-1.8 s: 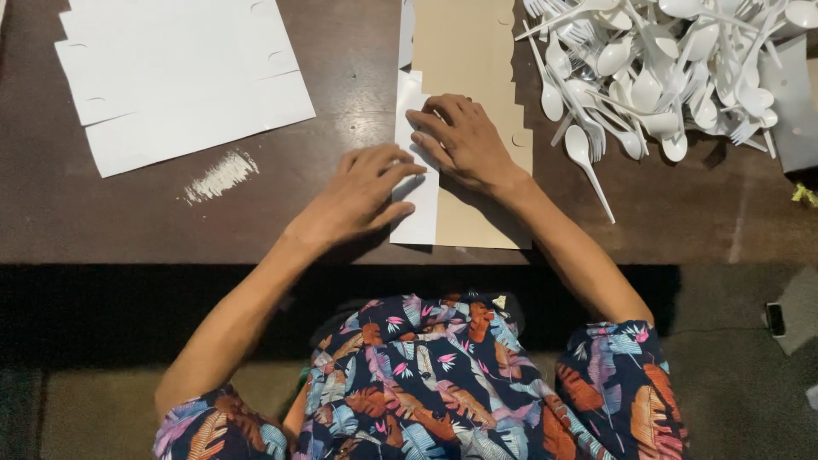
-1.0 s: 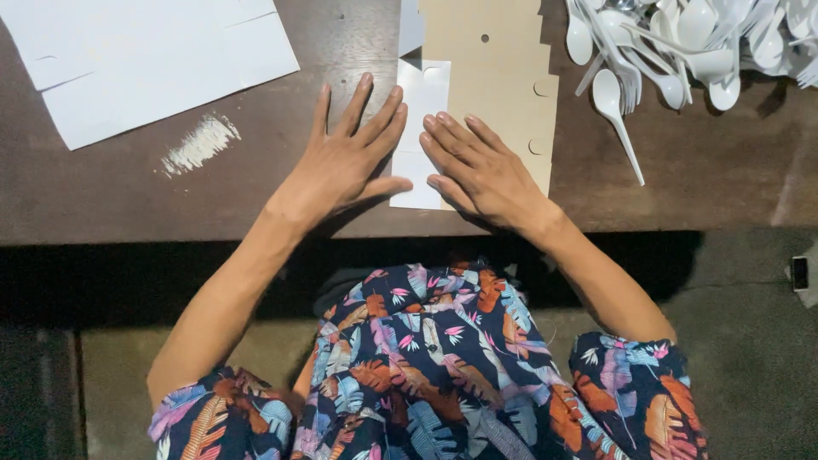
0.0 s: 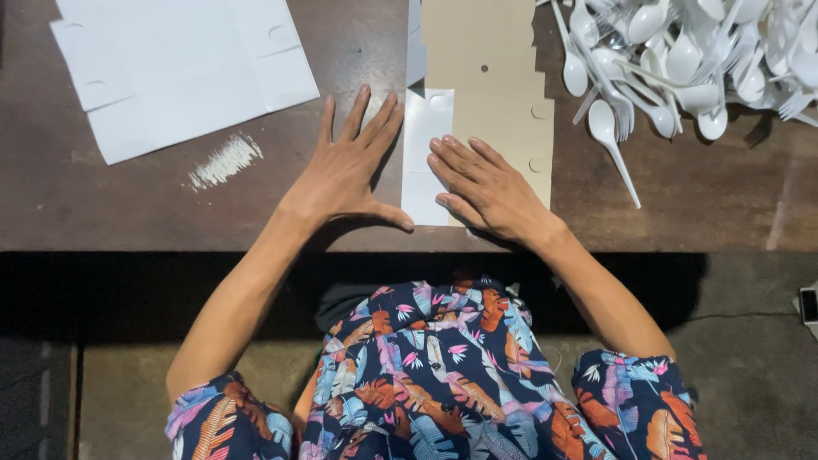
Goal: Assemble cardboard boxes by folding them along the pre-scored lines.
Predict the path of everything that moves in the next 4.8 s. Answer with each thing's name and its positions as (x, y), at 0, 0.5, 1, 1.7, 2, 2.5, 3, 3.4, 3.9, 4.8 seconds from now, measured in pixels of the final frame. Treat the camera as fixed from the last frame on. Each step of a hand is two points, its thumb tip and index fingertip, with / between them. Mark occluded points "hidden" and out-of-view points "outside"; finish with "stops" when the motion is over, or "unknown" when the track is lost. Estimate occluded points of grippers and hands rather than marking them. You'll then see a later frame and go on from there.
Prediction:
tan and white cardboard box: (473, 82) (474, 79) (471, 133) (449, 143) (454, 143) (451, 139) (452, 143) (454, 137) (454, 134) (457, 130)
left hand: (415, 227)/(403, 104) (425, 229)/(419, 99) (500, 79)/(478, 7) (498, 54)/outside (480, 56)/outside (479, 48)/(486, 8) (484, 54)/outside (481, 28)/outside stops
right hand: (441, 198)/(428, 157) (439, 199)/(427, 158) (437, 237)/(425, 204) outside outside outside outside (484, 15)/outside (482, 90)/(488, 57) (487, 90)/(492, 58)

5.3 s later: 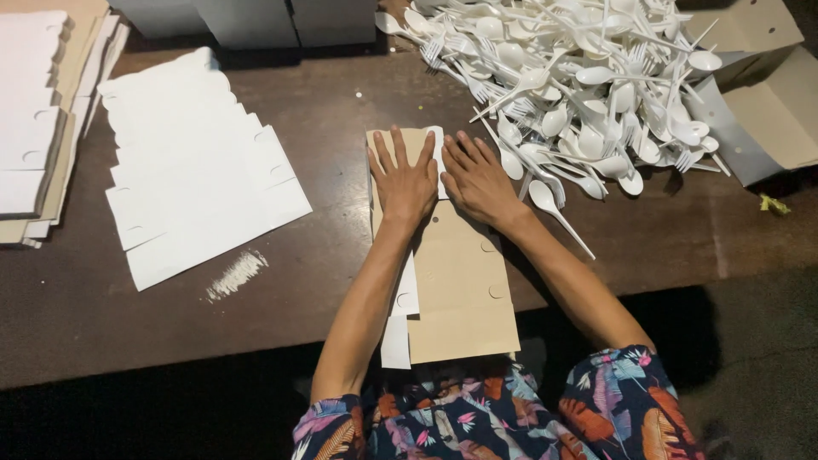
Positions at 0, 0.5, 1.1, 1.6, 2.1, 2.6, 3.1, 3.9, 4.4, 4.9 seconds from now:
tan and white cardboard box: (429, 243) (429, 240) (429, 250) (431, 245) (428, 242) (430, 238) (424, 240) (425, 227) (422, 224) (422, 214)
left hand: (435, 161)/(430, 136) (430, 161)/(429, 132) (464, 283)/(452, 196) (465, 271)/(479, 198) (471, 275)/(457, 190) (469, 236)/(440, 217) (441, 260)/(447, 216) (442, 249)/(447, 206) (443, 232)/(447, 200) (442, 218)/(443, 196)
right hand: (439, 174)/(441, 148) (462, 208)/(462, 189) (461, 209)/(476, 204) (484, 223)/(483, 202) (495, 235)/(505, 233) (483, 217)/(476, 210) (463, 234)/(458, 203) (479, 290)/(469, 264) (457, 221)/(452, 189) (471, 275)/(461, 243)

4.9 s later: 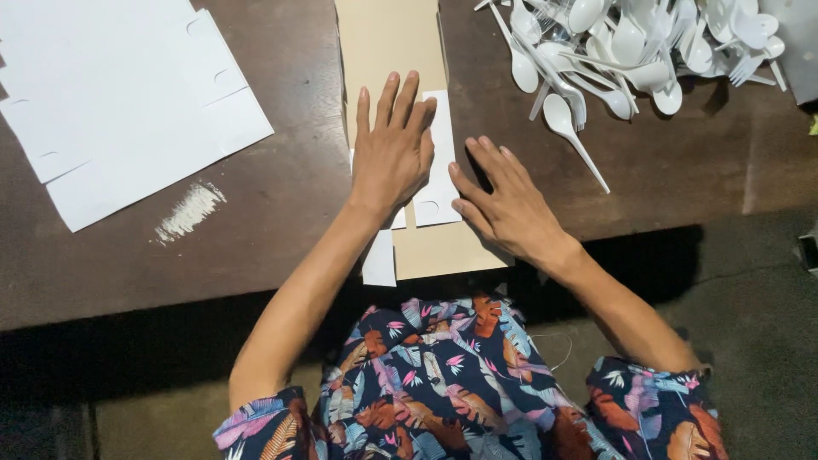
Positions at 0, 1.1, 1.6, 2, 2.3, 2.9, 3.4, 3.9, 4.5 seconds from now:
left hand: (426, 133)/(429, 104) (410, 125)/(434, 97) (434, 233)/(443, 164) (438, 228)/(426, 188) (441, 211)/(427, 179) (427, 212)/(436, 149) (426, 207)/(437, 149) stops
right hand: (458, 203)/(448, 165) (476, 275)/(478, 214) (478, 262)/(475, 188) (459, 227)/(451, 198) (452, 208)/(454, 189) (453, 223)/(451, 174) (450, 179)/(451, 135) (458, 254)/(458, 188) (450, 244)/(448, 174)

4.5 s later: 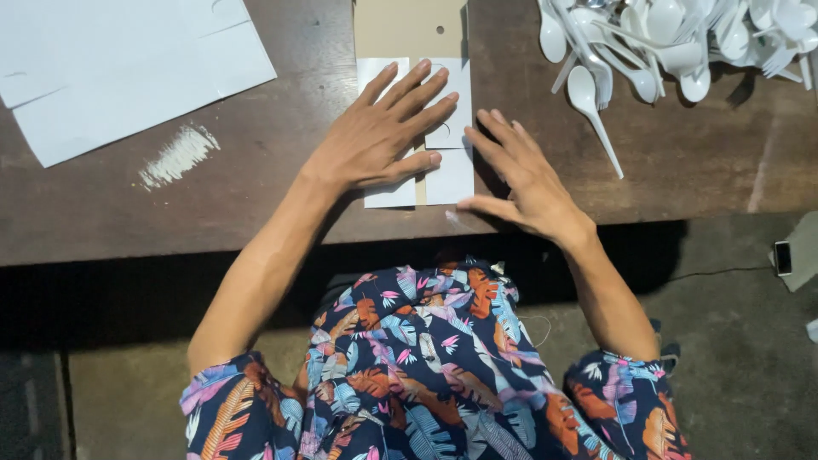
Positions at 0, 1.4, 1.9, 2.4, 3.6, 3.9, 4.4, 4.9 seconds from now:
tan and white cardboard box: (412, 64) (405, 57) (408, 47) (413, 43) (420, 45) (415, 44) stops
left hand: (442, 158)/(459, 94) (429, 225)/(400, 212) (476, 142)/(453, 141) (486, 94)/(464, 123) (498, 105)/(482, 124) (502, 105)/(480, 119) (500, 101)/(484, 99) (363, 60)/(342, 72)
right hand: (462, 204)/(471, 125) (486, 114)/(497, 74) (480, 128)/(494, 76) (486, 116)/(495, 85) (492, 110)/(509, 92) (494, 112)/(501, 98) (497, 116)/(492, 99) (472, 85)/(484, 64)

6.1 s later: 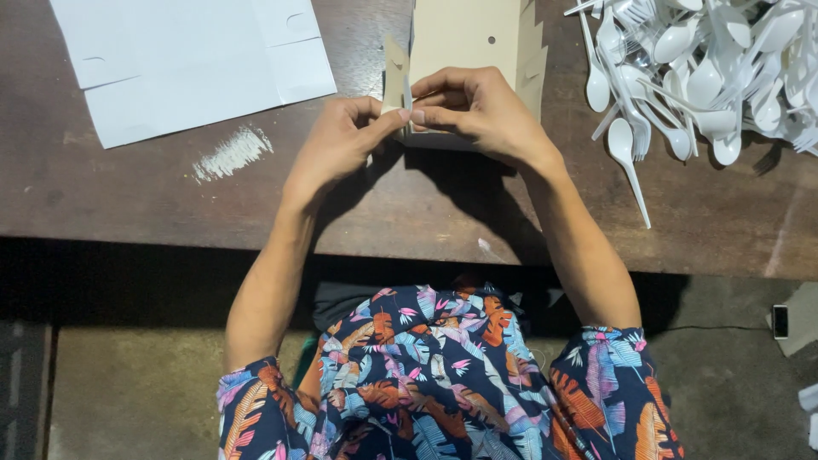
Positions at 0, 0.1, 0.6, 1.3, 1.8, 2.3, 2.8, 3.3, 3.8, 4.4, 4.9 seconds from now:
tan and white cardboard box: (468, 54) (467, 53) (468, 53) (470, 51) (467, 36) (469, 43) (470, 42) (466, 44) (475, 47) (472, 29) (473, 34)
left hand: (411, 112)/(402, 136) (408, 111)/(396, 135) (393, 103)/(395, 137) (426, 111)/(404, 110) outside outside (517, 1)/outside (520, 20)/outside (518, 14)/(506, 22) (526, 70)/(503, 79) (524, 81)/(510, 84)
right hand: (411, 119)/(409, 98) (409, 118)/(406, 101) (410, 117)/(403, 101) (421, 115)/(418, 94) (540, 35)/(550, 32) (544, 43)/(536, 46) (552, 56)/(543, 34) (548, 53)/(521, 38) (545, 55)/(538, 29) (538, 55)/(537, 36) (539, 66)/(545, 41)

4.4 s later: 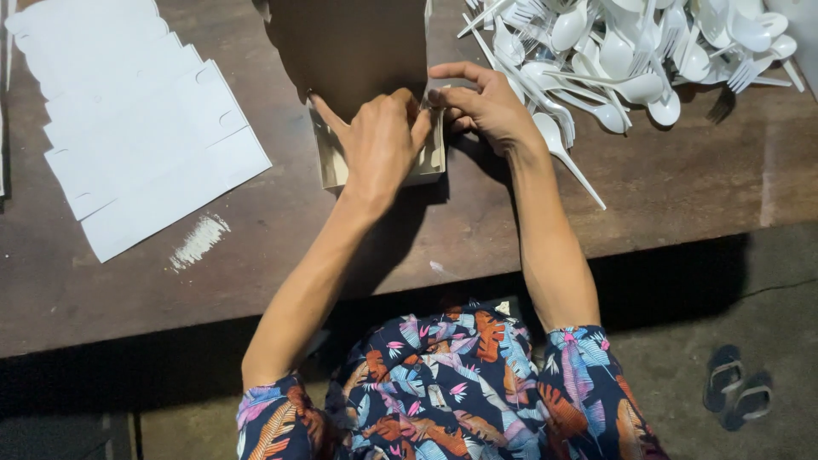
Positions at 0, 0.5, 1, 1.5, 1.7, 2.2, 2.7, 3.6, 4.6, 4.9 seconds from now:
tan and white cardboard box: (368, 92) (373, 94) (385, 100) (396, 113) (393, 116) (398, 114) (400, 133) (401, 148) (389, 109) (392, 108)
left hand: (425, 111)/(410, 123) (428, 120)/(418, 125) (441, 125)/(425, 139) (447, 145)/(437, 145) (451, 147)/(440, 139) (446, 142)/(448, 151) (424, 172)/(415, 164) (463, 151)/(458, 121) (341, 143)/(330, 141) (341, 145)/(341, 149)
right hand: (432, 95)/(430, 78) (435, 104)/(441, 78) (448, 112)/(451, 82) (459, 121)/(463, 95) (460, 124)/(463, 100) (463, 124)/(465, 103) (466, 122)/(465, 109) (464, 131)/(451, 90) (456, 56)/(449, 106) (472, 24)/(448, 30)

